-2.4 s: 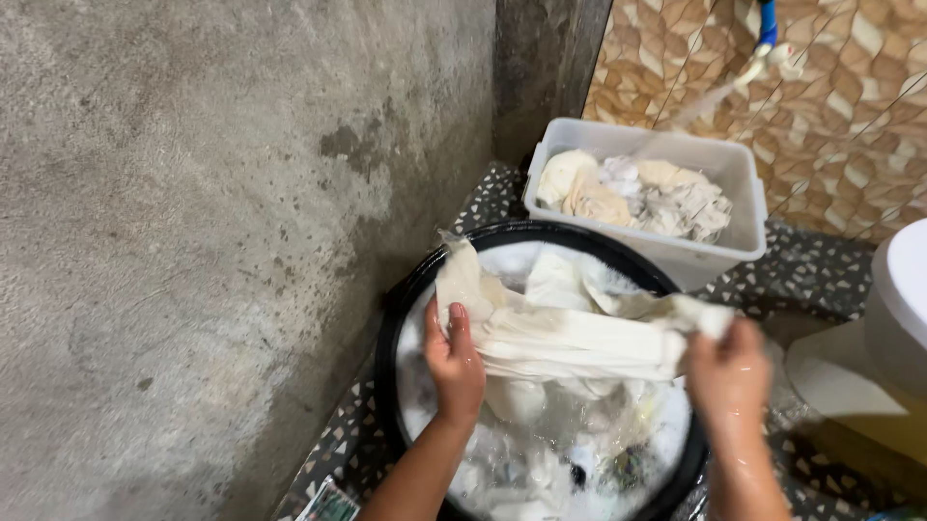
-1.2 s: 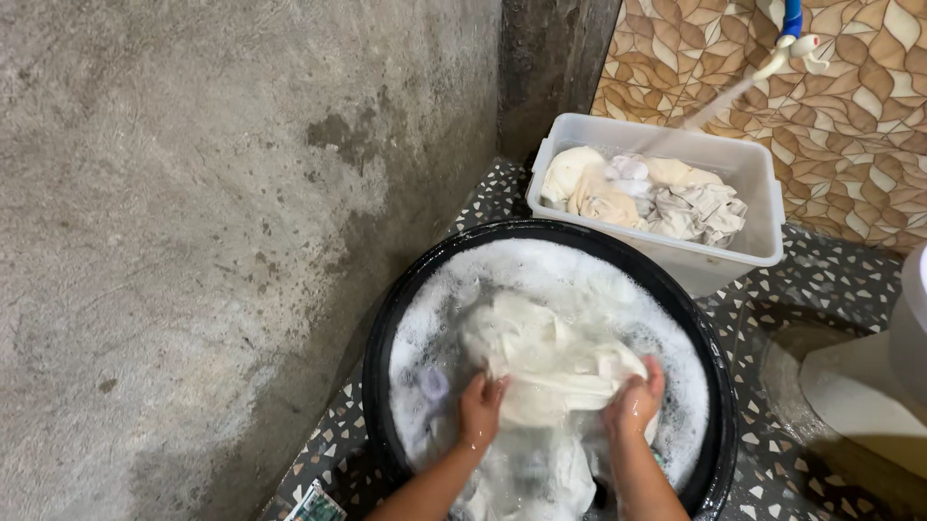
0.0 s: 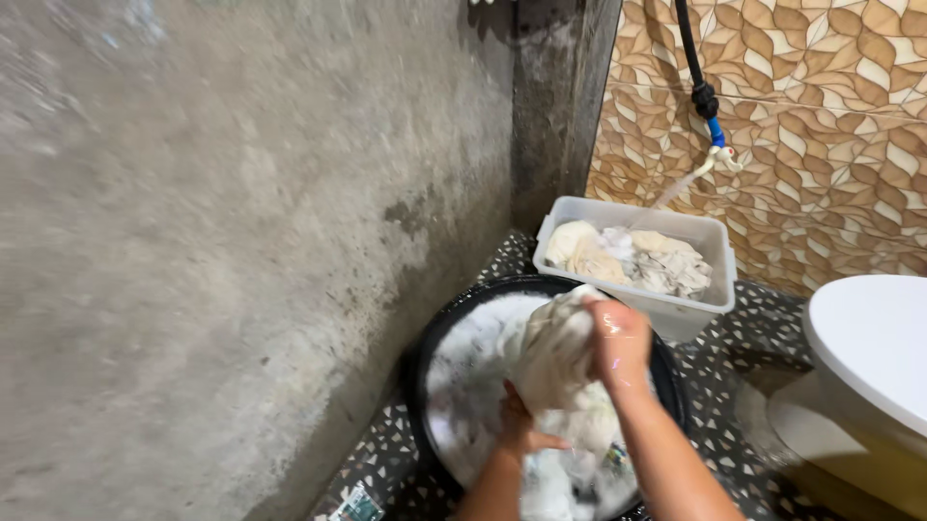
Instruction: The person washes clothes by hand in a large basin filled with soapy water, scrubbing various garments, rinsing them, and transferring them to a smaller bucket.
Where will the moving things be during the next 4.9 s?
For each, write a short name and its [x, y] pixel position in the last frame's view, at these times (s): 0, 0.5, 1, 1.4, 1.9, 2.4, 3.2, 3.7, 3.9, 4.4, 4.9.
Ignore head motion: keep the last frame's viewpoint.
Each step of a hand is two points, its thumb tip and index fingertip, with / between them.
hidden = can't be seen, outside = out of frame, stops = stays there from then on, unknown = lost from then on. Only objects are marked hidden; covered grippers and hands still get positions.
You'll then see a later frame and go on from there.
large cream garment: [558, 355] outside [620, 290] [625, 273] [677, 257] [614, 324] [592, 237] [588, 253] stops
small white garment with yellow print: hidden hidden hidden hidden hidden hidden hidden hidden [533, 433] [535, 316] [562, 390]
left hand: [567, 449]/[517, 376] [527, 335]/[528, 340] [536, 293]/[525, 291] [569, 276]/[563, 252] [566, 321]/[589, 321] [579, 387]/[611, 400] [483, 325]/[497, 332] [476, 348]/[486, 357] [515, 365]/[508, 370] [542, 316]/[556, 302] [540, 346]/[510, 327]
right hand: [592, 304]/[591, 329] [918, 304]/[871, 277] [605, 410]/[609, 346] [551, 338]/[579, 307] [615, 276]/[621, 258] [589, 325]/[584, 322] [635, 311]/[625, 316] [532, 476]/[531, 483] [535, 400]/[531, 408] [564, 292]/[580, 297] [593, 372]/[565, 375]

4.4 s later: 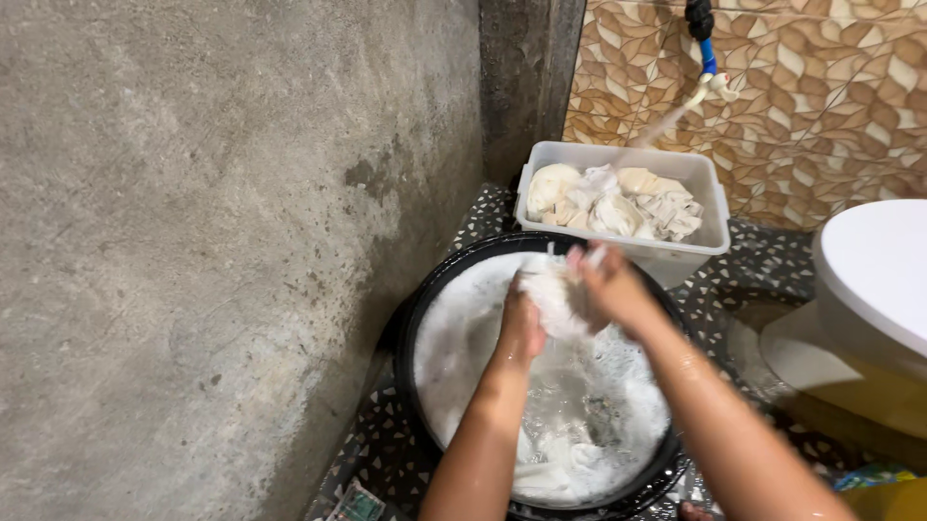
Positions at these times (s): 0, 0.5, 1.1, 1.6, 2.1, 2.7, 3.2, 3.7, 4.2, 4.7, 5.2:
small white garment with yellow print: [558, 297] [572, 364] [615, 207] stops
white garment with pink trim: hidden hidden [511, 399] [517, 384] [575, 277] [552, 311] [546, 314] [563, 315] [569, 320] [593, 181] [593, 181]
blue striped garment: hidden hidden hidden hidden hidden hidden [571, 416] [571, 416] [571, 416] [571, 416] [545, 404]
left hand: [548, 284]/[560, 266] [542, 313]/[506, 295] [477, 317]/[463, 329] [494, 343]/[485, 346] [581, 344]/[525, 307] [569, 278]/[530, 260] [522, 277]/[511, 273] [542, 283]/[532, 275] [533, 311]/[537, 311] [476, 301]/[477, 309] [494, 294]/[494, 303]
right hand: [573, 257]/[588, 259] [597, 333]/[568, 338] [562, 320]/[578, 312] [529, 391]/[545, 406] [619, 230]/[597, 228] [567, 287]/[545, 288] [601, 303]/[563, 302] [596, 294]/[583, 286] [610, 270]/[581, 273] [630, 275]/[614, 290] [546, 364]/[546, 369]

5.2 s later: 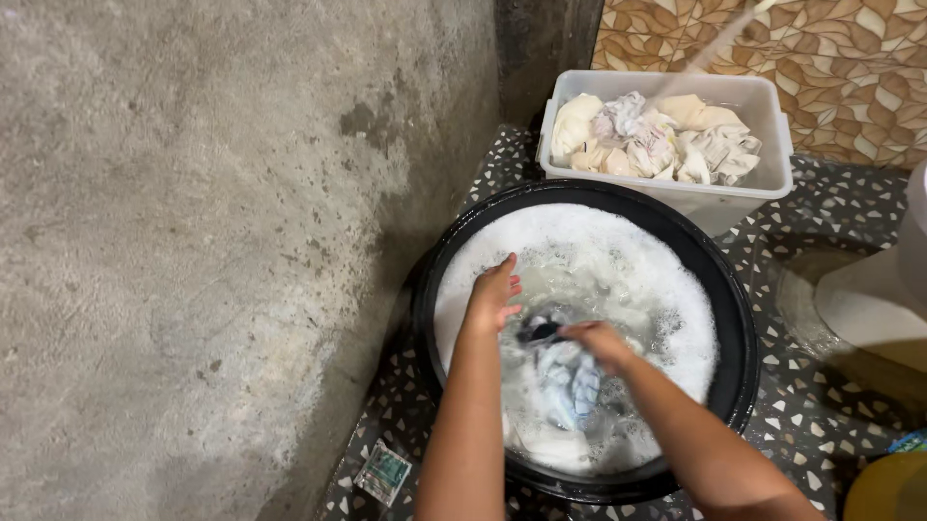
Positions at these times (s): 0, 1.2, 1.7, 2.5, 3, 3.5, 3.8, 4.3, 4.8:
blue striped garment: [571, 379] [614, 335] [645, 383] [547, 324] [538, 312] [572, 336] [581, 311] [582, 358] [587, 346]
left hand: [513, 258]/[511, 266] [549, 243]/[560, 254] [468, 261]/[476, 272] [514, 348]/[500, 343] [557, 376]/[532, 373] [555, 348]/[541, 331] [526, 314]/[533, 302] [515, 316]/[537, 307] [538, 329]/[540, 323]
right hand: [567, 330]/[567, 335] [681, 279]/[717, 231] [702, 311]/[720, 314] [557, 332]/[564, 319] [551, 359]/[544, 335] [591, 293]/[586, 290] [647, 289]/[623, 296] [582, 328]/[554, 328] [599, 302]/[580, 303]

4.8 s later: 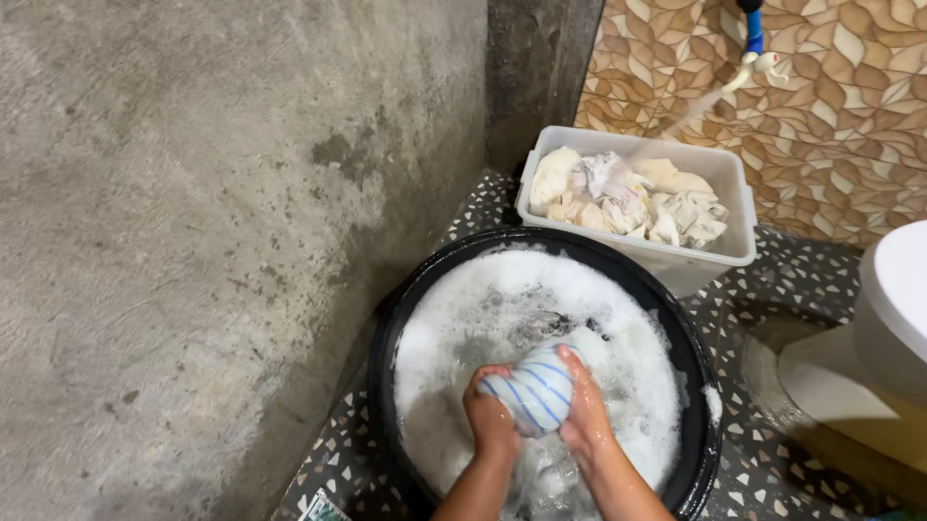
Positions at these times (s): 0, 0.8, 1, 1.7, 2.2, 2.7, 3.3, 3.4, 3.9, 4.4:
blue striped garment: [535, 391] [594, 212] stops
white garment with dark trim: hidden hidden hidden [550, 404] [536, 390] [542, 433] [575, 188] stops
small white cloth: hidden hidden hidden hidden hidden hidden hidden hidden [528, 419] [550, 396]
left hand: [503, 372]/[507, 366] [458, 387]/[430, 376] [509, 431]/[486, 406] [521, 427]/[495, 384] [546, 363]/[532, 339] [546, 404]/[542, 396] [503, 398]/[485, 375] [513, 407]/[495, 379] [513, 429]/[494, 407] [554, 411]/[520, 350]
right hand: [563, 348]/[545, 347] [663, 256]/[627, 268] [559, 337]/[572, 329] [572, 380]/[562, 386] [618, 358]/[582, 365] [566, 392]/[558, 393] [615, 299]/[632, 305] [565, 336]/[580, 339] [543, 396]/[548, 408] [565, 360]/[561, 360]

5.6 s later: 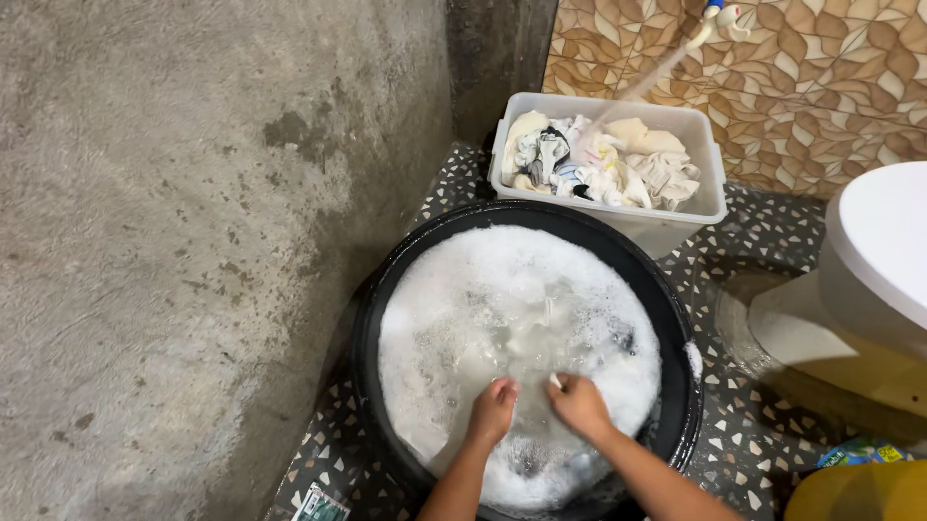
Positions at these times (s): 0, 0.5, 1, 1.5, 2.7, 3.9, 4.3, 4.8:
white garment with multicolored patterned band: [533, 388] [524, 380] [531, 383] [541, 365] [617, 159] [527, 162] stops
plain off-white garment: hidden hidden hidden hidden [507, 356] [500, 357] [477, 362] [524, 373]
left hand: [514, 388]/[507, 376] [492, 357]/[500, 347] [529, 461]/[508, 414] [504, 353]/[504, 338] [454, 365]/[461, 356] [491, 393]/[479, 367] [499, 404]/[495, 404] [463, 369]/[453, 361]
right hand: [552, 381]/[555, 386] [548, 347]/[555, 358] [544, 397]/[551, 390] [591, 349]/[564, 344] [706, 140]/[664, 132] [551, 388]/[549, 342] [537, 407]/[536, 374] [582, 340]/[595, 336]

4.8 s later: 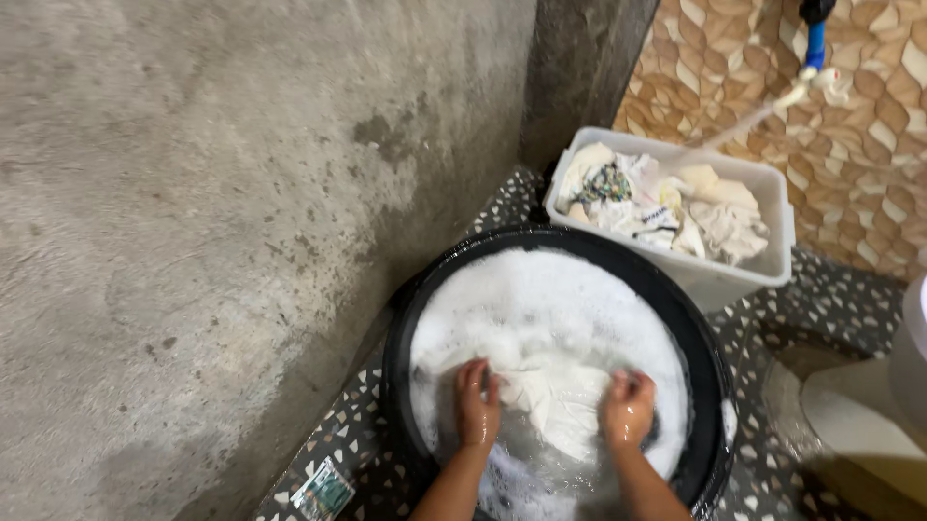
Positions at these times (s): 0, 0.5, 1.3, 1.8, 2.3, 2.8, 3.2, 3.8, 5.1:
plain off-white garment: [555, 398] [541, 399] [570, 366] [582, 397] [576, 425] [661, 183] [651, 188] stops
small bright white garment: hidden hidden [574, 459] [573, 465] [572, 469] [571, 473] [539, 420] [565, 394] [539, 394]
left hand: [495, 382]/[487, 372] [528, 446]/[519, 443] [560, 359]/[535, 349] [561, 376]/[535, 353] [548, 417]/[568, 427] [549, 495]/[544, 476] [507, 378]/[511, 376] [547, 420]/[545, 388] [532, 425]/[517, 415]
right hand: [619, 377]/[633, 376] [537, 426]/[557, 428] [685, 355]/[665, 363] [625, 366]/[622, 364] [606, 374]/[578, 380] [658, 309]/[648, 322] [557, 448]/[571, 413] [594, 412]/[593, 407] [553, 414]/[560, 422]

